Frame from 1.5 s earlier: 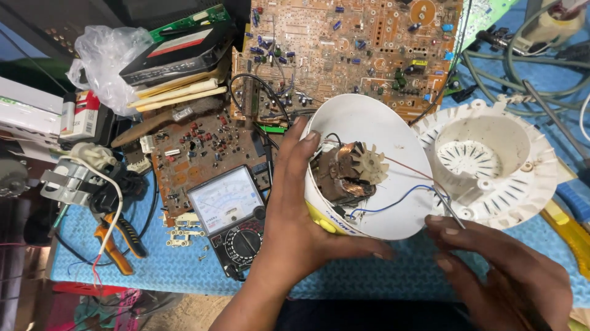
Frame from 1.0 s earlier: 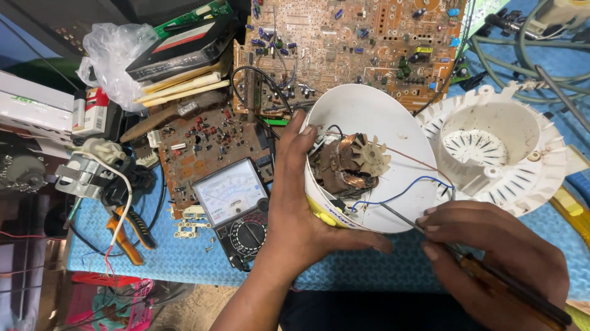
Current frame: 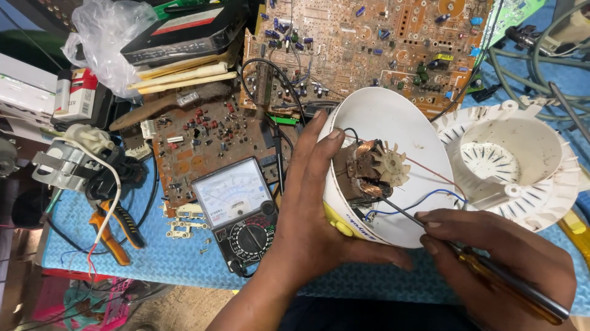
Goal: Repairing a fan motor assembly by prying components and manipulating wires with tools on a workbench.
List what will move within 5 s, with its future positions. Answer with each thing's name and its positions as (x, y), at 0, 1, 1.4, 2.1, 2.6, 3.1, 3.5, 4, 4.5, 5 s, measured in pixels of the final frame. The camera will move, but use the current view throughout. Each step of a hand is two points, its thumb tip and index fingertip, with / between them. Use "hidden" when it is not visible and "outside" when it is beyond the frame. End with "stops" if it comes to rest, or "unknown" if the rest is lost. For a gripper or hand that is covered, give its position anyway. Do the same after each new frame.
right hand: (423, 241)/(431, 230) (423, 228)/(413, 207) (421, 236)/(411, 216) (423, 238)/(414, 219) (420, 240)/(408, 219) (420, 242)/(407, 221) (419, 239)/(405, 218) (422, 236)/(417, 214) stops

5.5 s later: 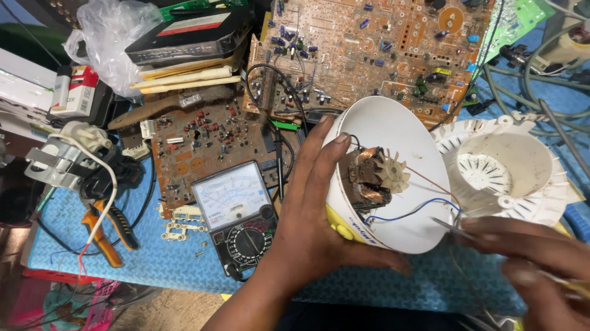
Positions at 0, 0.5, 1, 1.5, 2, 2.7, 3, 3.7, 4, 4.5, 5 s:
white plastic housing with fan motor: (386, 175) (398, 177) (408, 182) (389, 186) (384, 187) (374, 186) (381, 180) (380, 190) (385, 193) (392, 199) (390, 201)
screwdriver with amber and black handle: (539, 274) outside (559, 259) (502, 291) (481, 284) (536, 256) (555, 234) (432, 222) (437, 226) (493, 237) (459, 250)
left hand: (398, 273)/(346, 142) (392, 266)/(344, 135) (412, 274)/(343, 154) (407, 282)/(325, 184) (407, 281)/(324, 184) (408, 282)/(324, 176) (412, 273)/(332, 159) (440, 279)/(354, 199) (448, 282)/(369, 210) (452, 289)/(383, 218) (449, 288)/(395, 237)
right hand: (528, 262)/(492, 241) (561, 268)/(554, 266) (554, 258)/(537, 253) (441, 268)/(436, 249) (420, 262)/(420, 245) (511, 240)/(498, 212) (526, 215)/(490, 187) (414, 231)/(406, 216) (415, 233)/(410, 223) (453, 236)/(447, 198) (407, 241)/(410, 229)

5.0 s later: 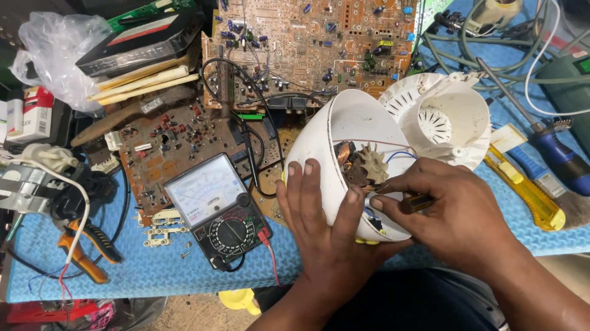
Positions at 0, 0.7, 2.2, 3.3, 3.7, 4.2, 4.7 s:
white plastic housing with fan motor: (348, 165) (355, 168) (382, 162) (373, 172) (367, 172) (353, 171) (323, 153)
screwdriver with amber and black handle: (419, 201) (421, 201) (490, 201) (450, 211) (468, 201) stops
left hand: (415, 236)/(354, 194) (408, 241)/(365, 220) (357, 191)/(331, 133) (345, 193)/(373, 169) (345, 183)/(367, 173) (347, 184)/(362, 173) (333, 192)/(347, 153)
right hand: (377, 204)/(378, 193) (385, 198)/(391, 200) (494, 206)/(468, 191) (453, 215)/(460, 206) (392, 193)/(394, 180) (383, 192)/(380, 188) (386, 192)/(382, 188)

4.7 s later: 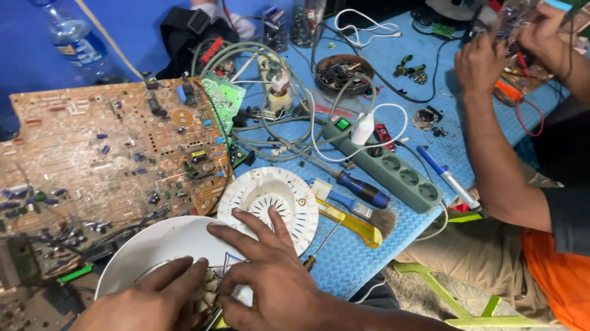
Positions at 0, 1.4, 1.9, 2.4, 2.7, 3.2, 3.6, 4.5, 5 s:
white plastic housing with fan motor: (175, 276) (180, 311) (181, 314) (180, 312) (183, 304) (186, 291) stops
orange-handled needle-nose pliers: hidden hidden hidden (421, 272) (354, 269) (290, 269) (280, 272) stops
left hand: (199, 312)/(203, 262) (182, 323)/(193, 285) (182, 326)/(186, 303) (155, 330)/(186, 304) (172, 311)/(184, 317) (166, 299)/(170, 309) (161, 298)/(169, 306) (166, 293)/(173, 301) (159, 296)/(173, 302)

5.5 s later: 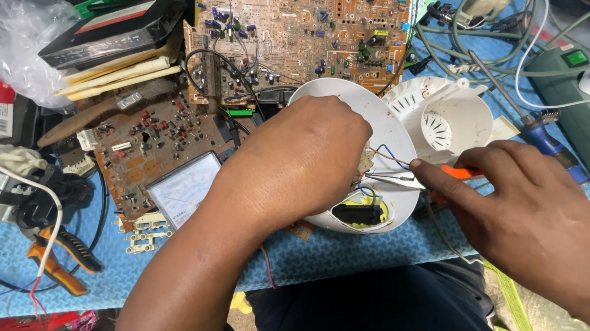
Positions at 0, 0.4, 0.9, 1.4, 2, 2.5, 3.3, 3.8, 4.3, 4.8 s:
white plastic housing with fan motor: (355, 156) (354, 157) (355, 158) (355, 159) (354, 161) (354, 161) (353, 159) (358, 156) (350, 151) (340, 146)
orange-handled needle-nose pliers: (440, 182) (442, 178) (444, 175) (443, 173) (446, 171) (445, 172) (481, 173) (496, 206) (524, 218) (508, 223)
left hand: (335, 152)/(335, 163) (335, 154)/(340, 163) (334, 154)/(339, 164) (331, 159)/(338, 165) (335, 159)/(339, 164) (339, 160)/(340, 165) (344, 164)/(340, 157) (352, 167)/(377, 145) (334, 163)/(358, 132) (317, 158)/(348, 129)
right hand: (449, 186)/(418, 164) (471, 193)/(409, 170) (475, 189)/(409, 166) (478, 185)/(410, 165) (469, 185)/(412, 163) (468, 186)/(413, 163) (501, 169)/(449, 156) (485, 225)/(470, 177) (507, 227)/(506, 193) (492, 230)/(489, 197)

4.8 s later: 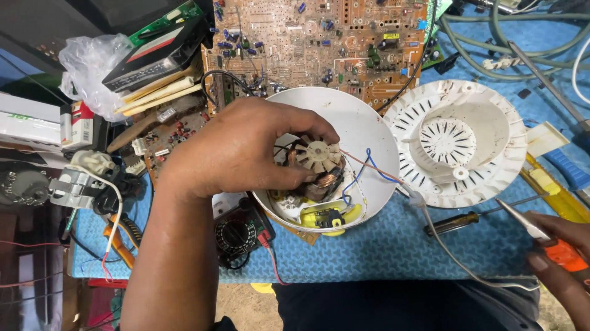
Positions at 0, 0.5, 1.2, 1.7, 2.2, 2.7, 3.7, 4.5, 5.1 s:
white plastic housing with fan motor: (323, 161) (320, 161) (308, 163) (307, 162) (301, 162) (295, 162) (275, 166) (277, 165) (280, 165)
orange-handled needle-nose pliers: (551, 246) (539, 249) (513, 241) (507, 242) (487, 242) (484, 242) (474, 238) stops
left hand: (298, 173)/(332, 144) (289, 172)/(329, 146) (276, 171)/(320, 145) (276, 171)/(317, 144) (272, 173)/(310, 144) (266, 172)/(303, 143) (253, 177)/(288, 141) stops
right hand: (530, 253)/(533, 213) (523, 262)/(522, 217) (506, 260)/(506, 211) (504, 258)/(500, 211) (487, 258)/(474, 224) (500, 225)/(471, 207) (503, 220)/(496, 205) (457, 229)/(447, 215) (480, 234)/(470, 213)

